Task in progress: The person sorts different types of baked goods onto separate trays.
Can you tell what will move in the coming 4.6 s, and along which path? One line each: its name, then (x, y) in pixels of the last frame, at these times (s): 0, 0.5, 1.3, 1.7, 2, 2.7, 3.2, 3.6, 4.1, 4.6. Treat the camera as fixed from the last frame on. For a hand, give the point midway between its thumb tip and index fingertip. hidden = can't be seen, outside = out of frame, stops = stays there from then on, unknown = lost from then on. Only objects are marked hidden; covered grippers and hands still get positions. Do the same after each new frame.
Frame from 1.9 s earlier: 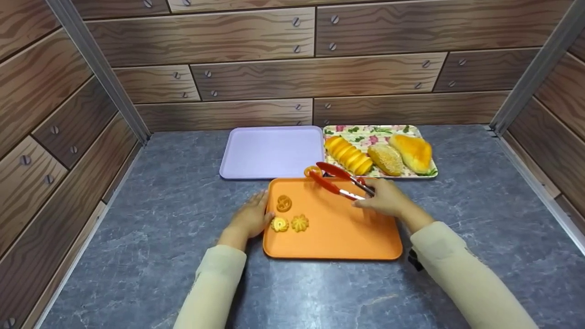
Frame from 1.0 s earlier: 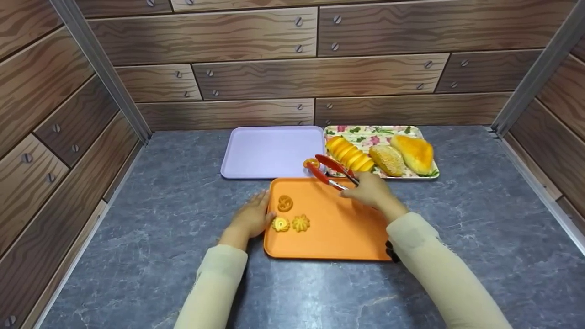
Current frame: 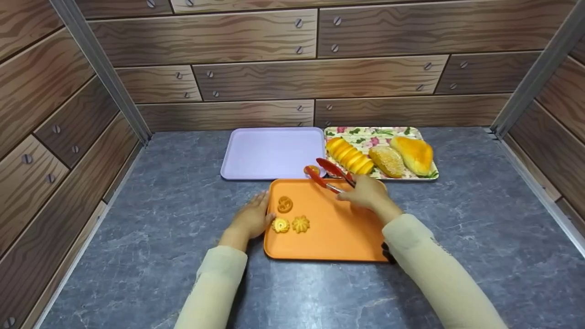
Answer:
red-tipped metal tongs: (335, 177) (334, 171) (338, 185) (334, 201) (336, 211) (333, 223) (334, 224) (334, 225) (335, 214) (332, 193)
golden flower-shaped cookie: (301, 224) (301, 224) (301, 224) (301, 224) (301, 224) (301, 224) (301, 224) (302, 224) (302, 211) (300, 185)
right hand: (350, 191) (350, 185) (355, 203) (356, 217) (358, 226) (355, 234) (358, 236) (355, 233) (355, 224) (354, 209)

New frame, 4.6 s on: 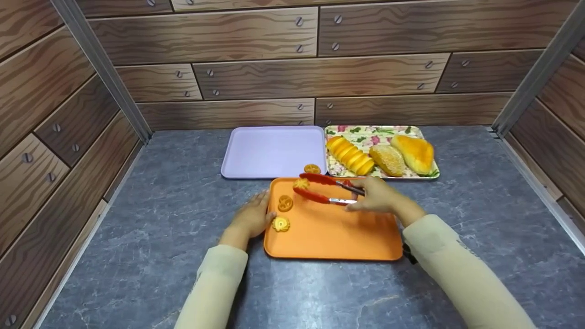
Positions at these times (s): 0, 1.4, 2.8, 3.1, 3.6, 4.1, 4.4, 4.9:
red-tipped metal tongs: (333, 192) (327, 166) (327, 167) (326, 165) (326, 159) (321, 164) (319, 171) (323, 187)
golden flower-shaped cookie: (301, 184) (310, 152) (314, 156) stops
right hand: (355, 208) (343, 183) (341, 181) (342, 180) (339, 174) (340, 176) (336, 186) (342, 195)

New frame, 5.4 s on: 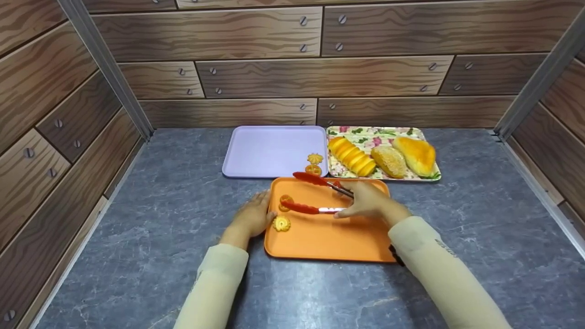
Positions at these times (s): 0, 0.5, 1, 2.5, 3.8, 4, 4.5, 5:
red-tipped metal tongs: (324, 197) (319, 202) (315, 203) (314, 176) (315, 169) (315, 169) (315, 168) (316, 161)
pretzel-shaped cookie: (286, 202) (286, 202) (286, 202) (290, 166) (299, 159) stops
right hand: (341, 205) (337, 211) (334, 210) (330, 190) (330, 183) (329, 183) (329, 182) (332, 172)

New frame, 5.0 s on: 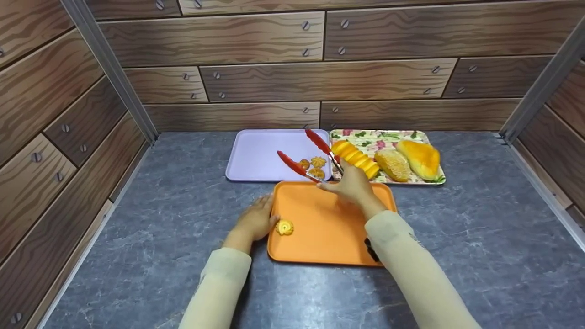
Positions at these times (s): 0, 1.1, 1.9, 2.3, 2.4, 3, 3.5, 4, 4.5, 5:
red-tipped metal tongs: (319, 164) (327, 198) (324, 223) (323, 224) (323, 225) (324, 226) (326, 214) (319, 191) (312, 182) (310, 182)
round yellow swirl cookie: (284, 228) (284, 228) (284, 228) (284, 228) (284, 228) (284, 230) (286, 214) (284, 182) (284, 169) (285, 169)
right hand: (335, 176) (346, 207) (344, 225) (342, 228) (342, 228) (344, 229) (346, 219) (337, 200) (328, 194) (325, 198)

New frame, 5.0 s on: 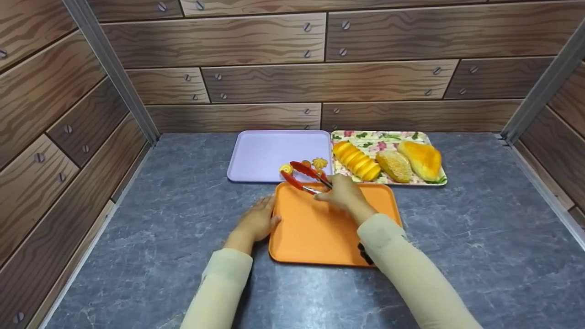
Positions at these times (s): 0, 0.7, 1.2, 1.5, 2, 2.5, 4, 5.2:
red-tipped metal tongs: (312, 183) (312, 183) (312, 178) (315, 170) (316, 166) (322, 169) (388, 165) (434, 195)
right hand: (327, 199) (328, 198) (328, 195) (328, 183) (333, 178) (339, 180) (403, 178) (446, 210)

